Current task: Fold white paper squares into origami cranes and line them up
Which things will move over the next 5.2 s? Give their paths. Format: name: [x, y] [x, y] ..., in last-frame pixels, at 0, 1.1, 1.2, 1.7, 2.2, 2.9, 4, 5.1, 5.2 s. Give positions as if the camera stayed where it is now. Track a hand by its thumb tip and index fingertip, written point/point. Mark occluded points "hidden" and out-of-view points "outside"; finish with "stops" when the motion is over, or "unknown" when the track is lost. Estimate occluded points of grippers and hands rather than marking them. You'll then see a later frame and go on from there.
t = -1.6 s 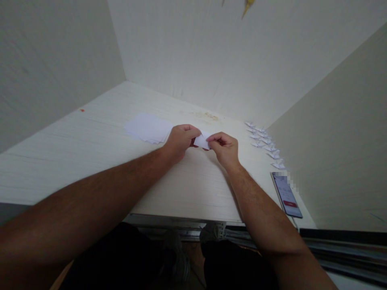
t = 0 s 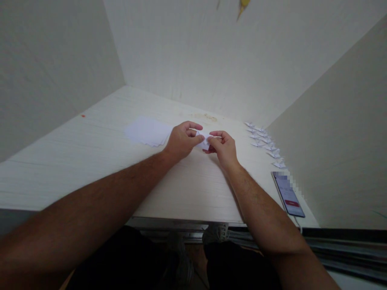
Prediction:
left hand: [205, 139]/[202, 130] [205, 140]/[198, 132] [205, 140]/[198, 133] [204, 141]/[199, 133] [206, 142]/[199, 132] [207, 143]/[203, 143] [199, 136]/[196, 137] [201, 142]/[200, 135] [202, 146]/[202, 141]
right hand: [206, 137]/[210, 137] [205, 142]/[206, 146] [205, 142]/[206, 146] [204, 143]/[206, 147] [203, 143]/[205, 146] [202, 142]/[205, 147] [203, 141]/[206, 147] [205, 140]/[207, 138] [207, 138]/[210, 136]

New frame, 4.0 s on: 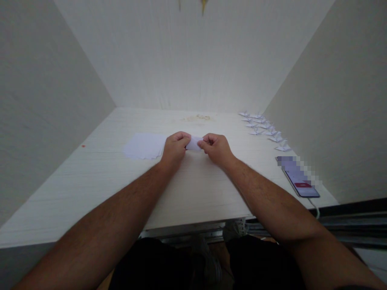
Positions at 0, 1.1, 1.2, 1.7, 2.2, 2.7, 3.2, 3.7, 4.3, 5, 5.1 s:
white folded origami paper: [194, 143] [194, 144] [198, 147] [196, 142] [196, 142] [195, 141] [195, 144] [195, 143] [197, 148] [200, 150] [200, 150]
left hand: [193, 138]/[190, 141] [196, 144]/[193, 138] [198, 148]/[197, 143] [198, 143]/[193, 143] [197, 142]/[193, 143] [196, 141]/[192, 142] [198, 143]/[193, 143] [198, 143]/[192, 145] [199, 148]/[196, 147] [201, 148]/[197, 151] [201, 149]/[197, 151]
right hand: [198, 143]/[202, 147] [199, 142]/[201, 139] [200, 139]/[203, 136] [201, 140]/[202, 139] [201, 141]/[201, 139] [200, 145]/[201, 140] [202, 145]/[201, 142] [202, 148]/[200, 143] [200, 149]/[204, 146] stops

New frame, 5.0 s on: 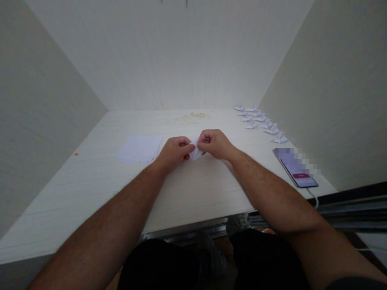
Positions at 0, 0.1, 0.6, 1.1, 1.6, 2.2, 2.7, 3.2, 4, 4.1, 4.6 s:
white folded origami paper: [195, 150] [195, 150] [195, 151] [195, 150] [192, 144] [193, 145] [190, 140] [188, 137] stops
left hand: [196, 147]/[192, 150] [196, 148]/[192, 151] [196, 149]/[192, 152] [196, 148]/[192, 151] [193, 142]/[189, 146] [193, 144]/[191, 148] [189, 140]/[188, 144] [187, 137]/[186, 141] stops
right hand: [197, 146]/[200, 146] [197, 147]/[200, 146] [196, 148]/[200, 148] [196, 147]/[199, 147] [190, 143]/[197, 142] [191, 144]/[198, 144] [189, 142]/[195, 145] [187, 140]/[192, 146] [186, 146]/[193, 146] stops

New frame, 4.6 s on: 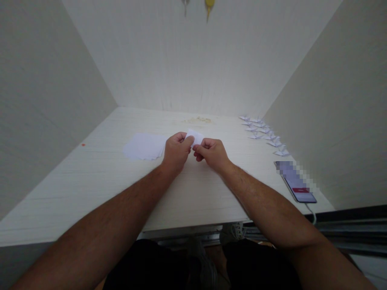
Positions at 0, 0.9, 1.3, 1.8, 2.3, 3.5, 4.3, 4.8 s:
white folded origami paper: [194, 138] [194, 146] stops
right hand: [192, 146]/[198, 153] [191, 153]/[199, 159] [191, 157]/[201, 162] [193, 153]/[202, 159] [194, 148]/[201, 154] [201, 144]/[197, 141] [204, 146]/[197, 147] [204, 145]/[199, 144]

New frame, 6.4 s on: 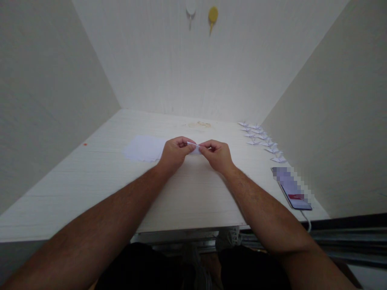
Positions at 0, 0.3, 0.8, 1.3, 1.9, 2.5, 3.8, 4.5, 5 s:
left hand: [198, 146]/[194, 145] [198, 146]/[195, 145] [199, 148]/[197, 147] [199, 148]/[195, 147] [201, 148]/[197, 148] [197, 148]/[195, 149] [194, 147]/[189, 146] [198, 155]/[194, 150] [199, 155]/[194, 155]

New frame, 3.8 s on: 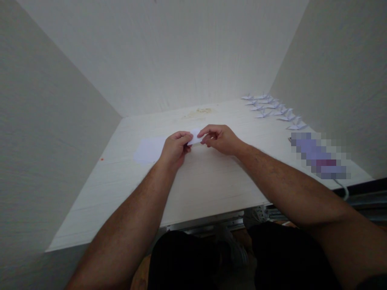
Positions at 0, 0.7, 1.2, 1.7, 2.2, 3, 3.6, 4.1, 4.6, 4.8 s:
left hand: [195, 136]/[191, 137] [202, 144]/[196, 140] [202, 144]/[198, 145] [203, 142]/[198, 145] [197, 136]/[194, 136] [198, 134]/[193, 134] [199, 133]/[193, 135] [200, 135]/[196, 136] stops

